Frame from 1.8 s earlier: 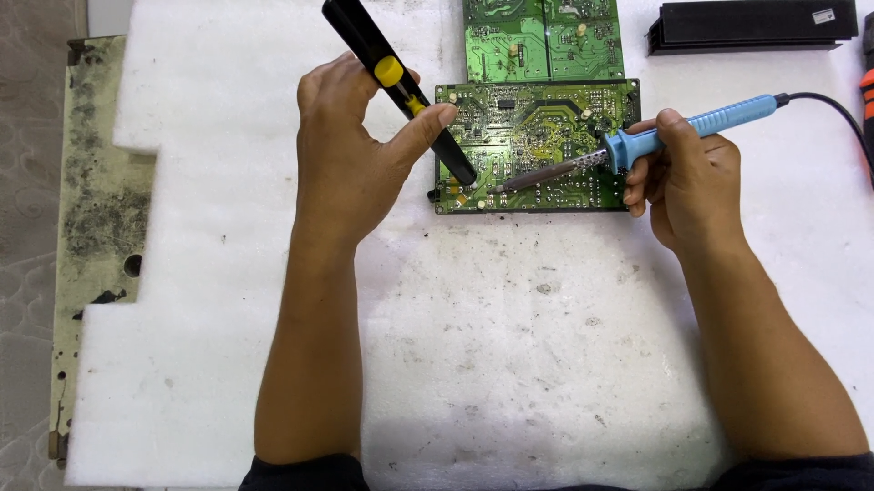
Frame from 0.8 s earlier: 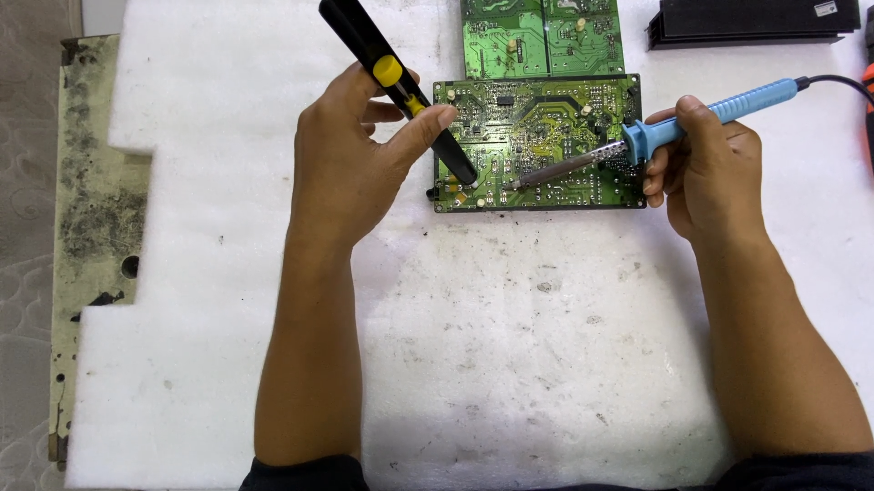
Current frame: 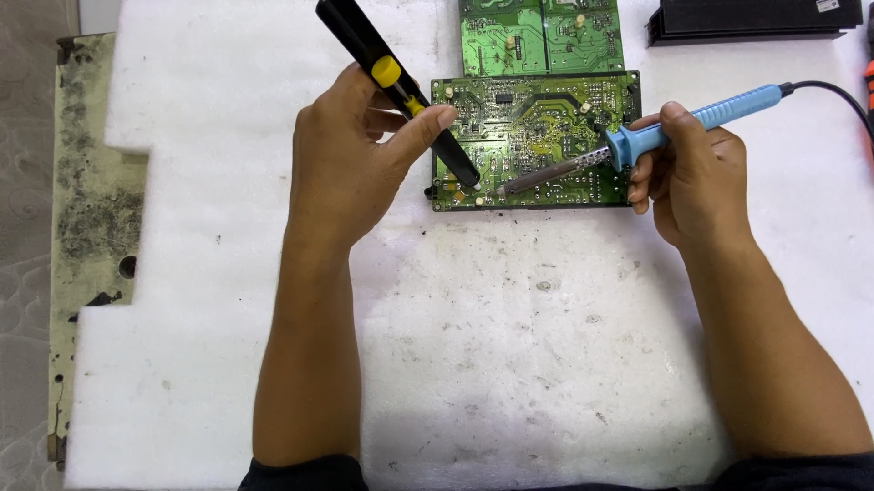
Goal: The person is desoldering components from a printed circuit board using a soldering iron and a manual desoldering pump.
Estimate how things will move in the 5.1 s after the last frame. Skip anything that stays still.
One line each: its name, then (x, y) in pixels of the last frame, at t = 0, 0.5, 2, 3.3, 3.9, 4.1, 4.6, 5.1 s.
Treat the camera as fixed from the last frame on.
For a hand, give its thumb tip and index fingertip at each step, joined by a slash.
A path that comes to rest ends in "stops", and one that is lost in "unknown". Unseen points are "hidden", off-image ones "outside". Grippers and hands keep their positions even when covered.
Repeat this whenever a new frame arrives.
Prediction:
left hand: (452, 108)/(417, 100) (450, 106)/(410, 105) (455, 107)/(412, 103) (442, 104)/(397, 106) stops

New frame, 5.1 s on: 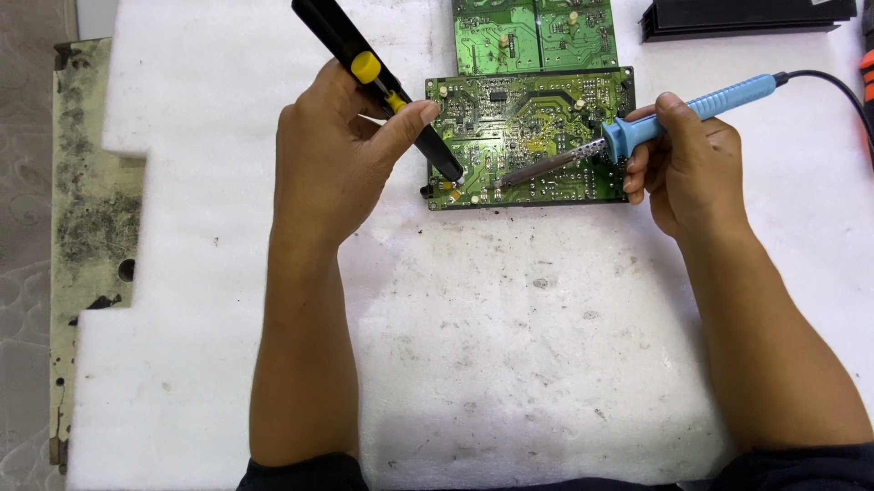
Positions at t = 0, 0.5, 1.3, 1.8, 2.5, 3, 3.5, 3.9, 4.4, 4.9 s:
blue-handled soldering iron: (638, 132) (640, 133) (637, 134) (646, 134) (641, 133) (639, 135) (641, 143) (635, 156) (629, 174) (644, 150)
left hand: (435, 102)/(393, 102) (435, 103)/(393, 101) (435, 102)/(393, 102) (438, 103)/(398, 105) (438, 102)/(398, 100) (440, 104)/(398, 104) (445, 102)/(400, 100) (444, 118)/(396, 98) (449, 119)/(402, 94) (442, 115)/(395, 95)
right hand: (664, 95)/(628, 125) (666, 95)/(631, 126) (663, 99)/(627, 125) (670, 98)/(635, 126) (668, 97)/(632, 124) (663, 102)/(627, 128) (656, 110)/(634, 134) (646, 121)/(639, 148) (631, 146)/(644, 163) (627, 121)/(652, 139)

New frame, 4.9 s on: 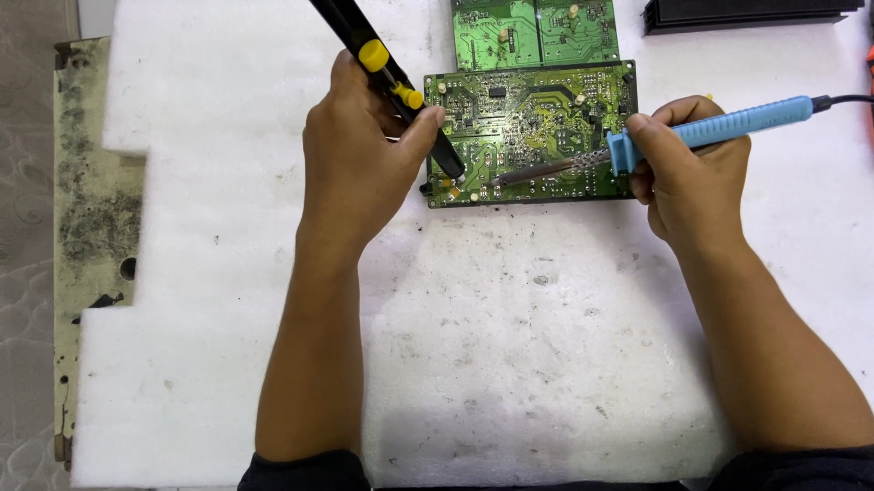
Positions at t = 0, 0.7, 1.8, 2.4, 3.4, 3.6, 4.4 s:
blue-handled soldering iron: (646, 145) (650, 144) (622, 173) (645, 132) (659, 132) (647, 140) (648, 136)
left hand: (441, 111)/(393, 91) (443, 109)/(395, 79) (448, 112)/(398, 89) (443, 112)/(394, 80) (441, 109)/(389, 73) stops
right hand: (629, 115)/(654, 134) (642, 107)/(654, 134) (601, 140)/(625, 163) (637, 97)/(653, 130) (655, 95)/(666, 130) (641, 103)/(655, 134) (645, 99)/(659, 131)

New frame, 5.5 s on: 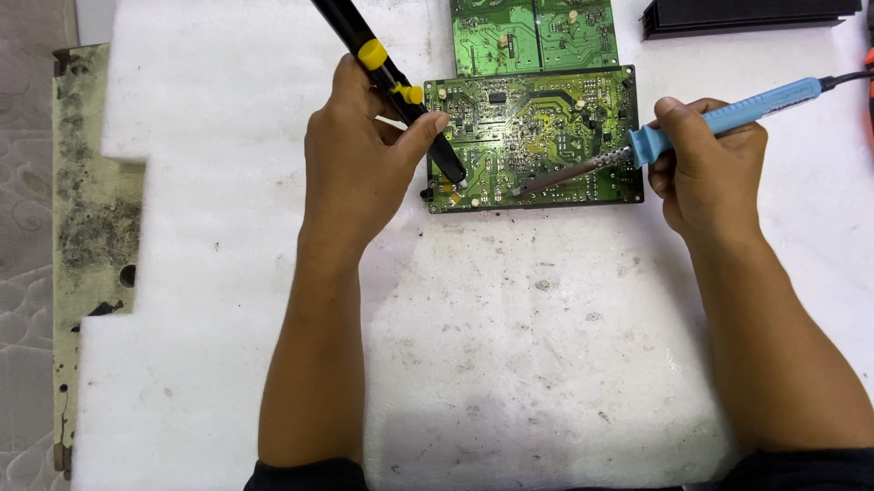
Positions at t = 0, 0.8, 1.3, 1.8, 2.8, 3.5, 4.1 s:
blue-handled soldering iron: (664, 139) (651, 139) (650, 142) (643, 142) stops
right hand: (659, 102)/(674, 136) (650, 105)/(663, 134) (647, 108)/(658, 135) (642, 106)/(639, 136) (641, 106)/(639, 134) (640, 105)/(635, 132) (637, 107)/(632, 134)

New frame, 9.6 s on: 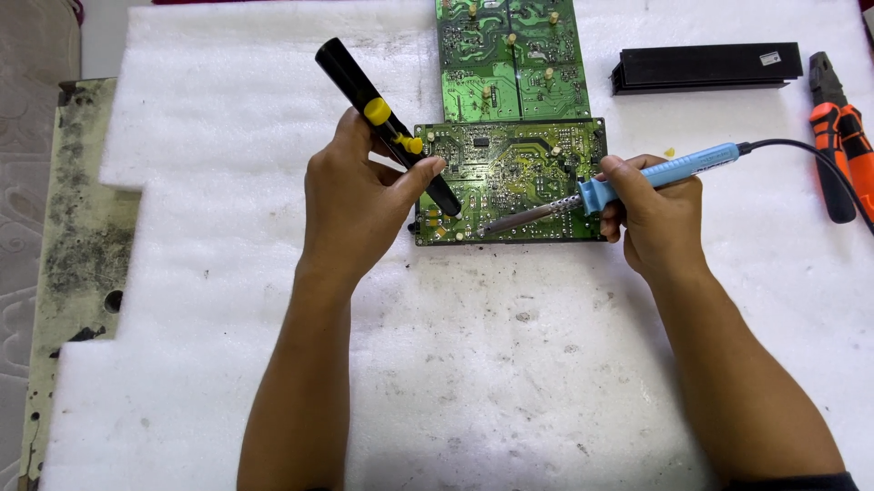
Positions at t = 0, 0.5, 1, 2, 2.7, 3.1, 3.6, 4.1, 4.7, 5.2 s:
blue-handled soldering iron: (612, 188) (616, 185) (617, 182) (612, 186) (617, 188) (612, 191) (629, 181) (622, 181) (616, 183) (611, 187)
right hand: (605, 159)/(604, 183) (615, 154)/(615, 178) (615, 151)/(614, 174) (613, 155)/(611, 178) (617, 155)/(623, 179) (608, 158)/(606, 182) (624, 148)/(626, 174) (622, 148)/(620, 171) (615, 151)/(619, 174) (608, 153)/(607, 178)

